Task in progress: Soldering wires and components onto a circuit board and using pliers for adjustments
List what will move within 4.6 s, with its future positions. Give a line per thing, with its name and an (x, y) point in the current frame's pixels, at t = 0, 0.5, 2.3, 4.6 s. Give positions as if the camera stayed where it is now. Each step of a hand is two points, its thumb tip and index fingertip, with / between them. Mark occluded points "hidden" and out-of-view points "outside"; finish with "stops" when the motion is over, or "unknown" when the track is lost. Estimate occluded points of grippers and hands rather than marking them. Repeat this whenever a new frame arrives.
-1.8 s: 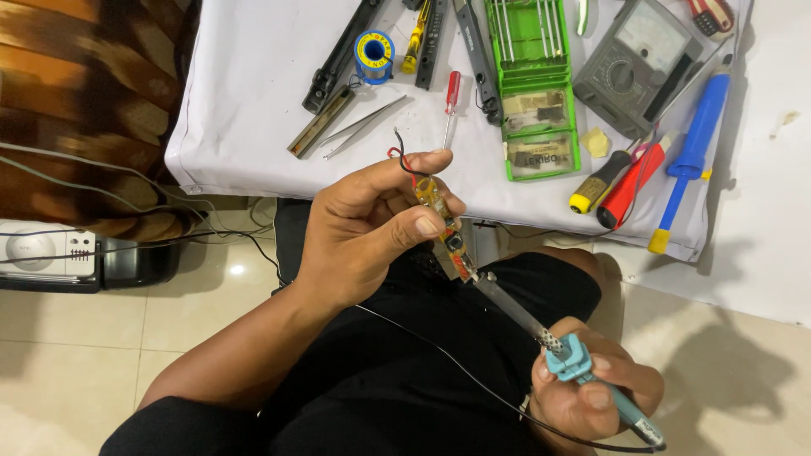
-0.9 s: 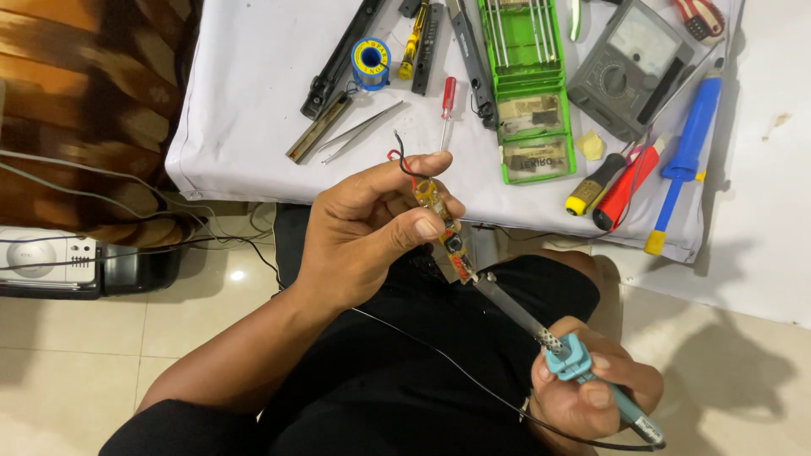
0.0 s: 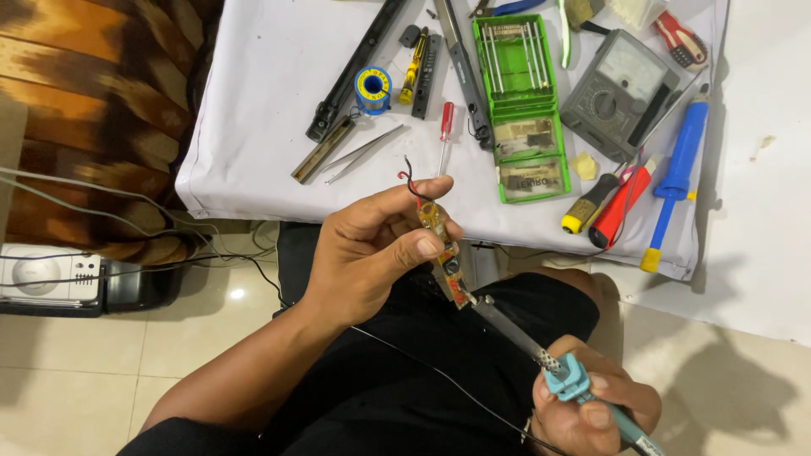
small narrow circuit board with wires: (445, 255) (445, 255) (435, 231) (410, 168)
light blue soldering iron: (569, 379) (565, 376) (589, 353) (551, 183)
left hand: (438, 246)/(442, 185) (440, 248)/(444, 189) (418, 210)/(418, 173) (392, 170)/(382, 148)
right hand: (595, 397)/(591, 384) (590, 396)/(587, 382) (615, 384)/(624, 377) (526, 207)/(542, 186)

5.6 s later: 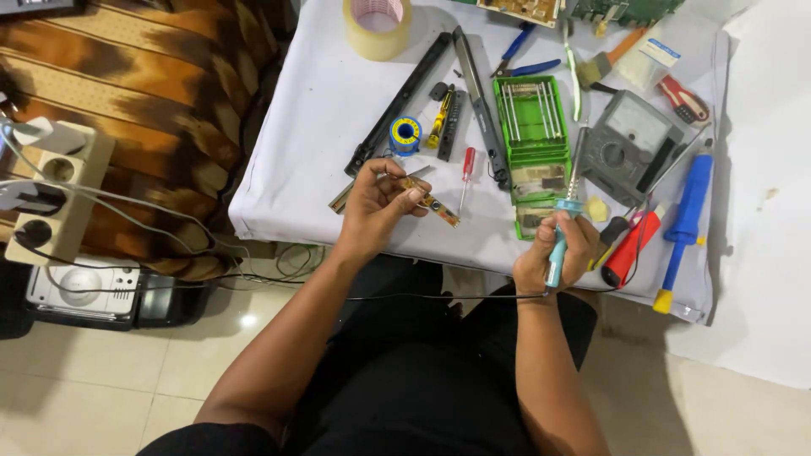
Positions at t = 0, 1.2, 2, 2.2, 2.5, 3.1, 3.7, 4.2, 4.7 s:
small narrow circuit board with wires: (430, 201) (436, 192) (438, 196) (438, 195) (435, 199) (469, 206) (477, 215) stops
light blue soldering iron: (569, 209) (573, 208) (566, 201) (565, 201) (511, 212) (538, 199) (535, 200) stops
left hand: (417, 193)/(401, 172) (413, 186)/(398, 174) (417, 186)/(403, 175) (420, 189)/(403, 176) (417, 192)/(403, 180) (443, 201)/(431, 183) (460, 222)/(463, 208) stops
right hand: (544, 226)/(562, 216) (550, 229)/(566, 214) (539, 220)/(548, 208) (539, 219)/(548, 209) (473, 237)/(491, 225) (497, 224)/(519, 209) (498, 221)/(519, 209) (492, 224)/(510, 212) (491, 223)/(513, 211)

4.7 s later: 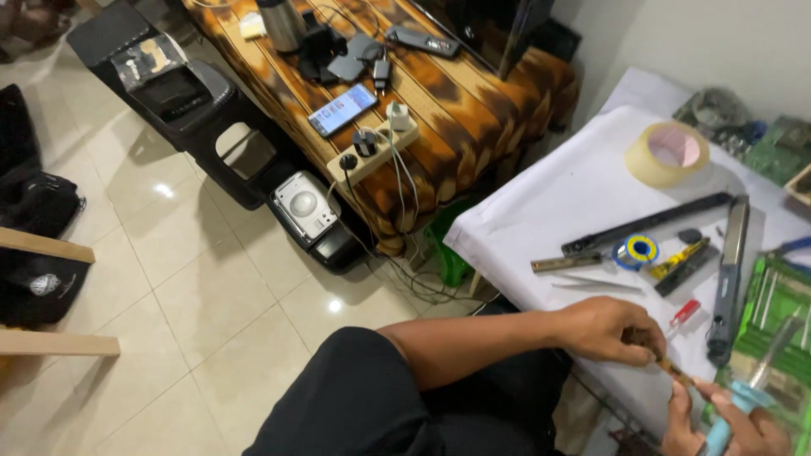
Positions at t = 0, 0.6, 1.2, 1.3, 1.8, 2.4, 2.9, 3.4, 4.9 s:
small narrow circuit board with wires: (670, 369) (658, 360) (660, 359) (663, 363) (663, 363) (665, 359) (667, 359) (664, 361) (670, 322)
left hand: (646, 359)/(661, 355) (641, 361)/(657, 351) (649, 369)/(662, 354) (645, 363)/(655, 354) (648, 359)/(658, 352) (650, 353)/(664, 352) (653, 359)/(663, 353) (642, 354)/(658, 353) (633, 320)/(662, 311)
right hand: (680, 384)/(718, 390) (679, 384)/(710, 396) (676, 378)/(706, 393) (684, 380)/(708, 393) (688, 387)/(719, 402) (688, 384)/(716, 394) (693, 381)/(721, 392) (693, 386)/(721, 392) (694, 378)/(735, 392)

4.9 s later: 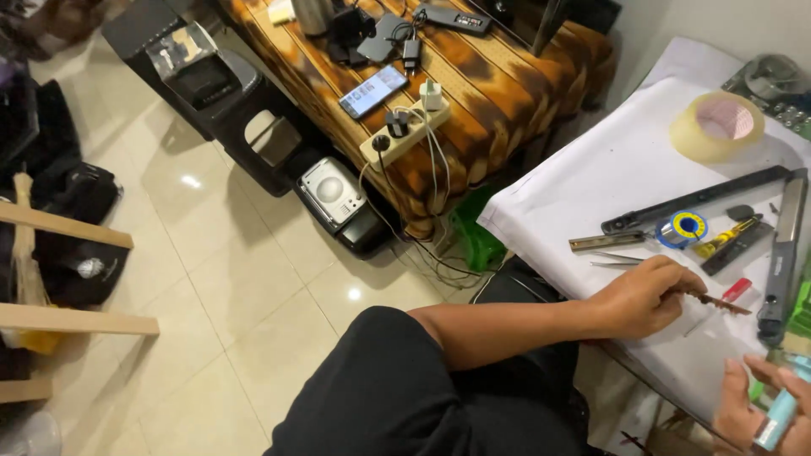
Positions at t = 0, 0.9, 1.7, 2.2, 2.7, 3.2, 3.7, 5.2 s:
light blue soldering iron: (796, 374) (802, 384) outside outside outside outside outside outside
left hand: (673, 299)/(705, 290) (693, 327)/(695, 317) (674, 356)/(671, 358) (655, 422)/(698, 436) (656, 403)/(703, 393) outside/(696, 440) (687, 414)/(743, 423) (674, 384)/(735, 418)
right hand: (737, 358)/(783, 371) (766, 411)/(775, 394) outside outside outside outside outside outside

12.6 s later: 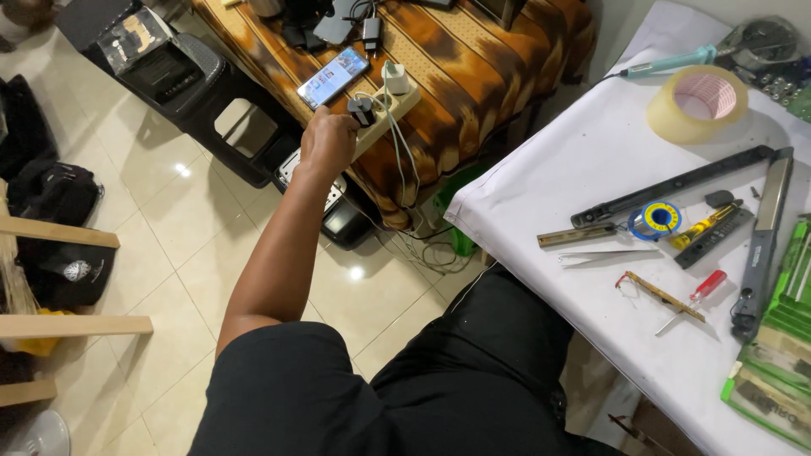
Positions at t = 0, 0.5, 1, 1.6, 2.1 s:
black power plug with cord: hidden hidden hidden (350, 223) (365, 263)
left hand: (353, 133)/(358, 131) (353, 129)/(358, 126) (368, 191)/(384, 176) (342, 239)/(350, 230) (360, 265)/(367, 254)

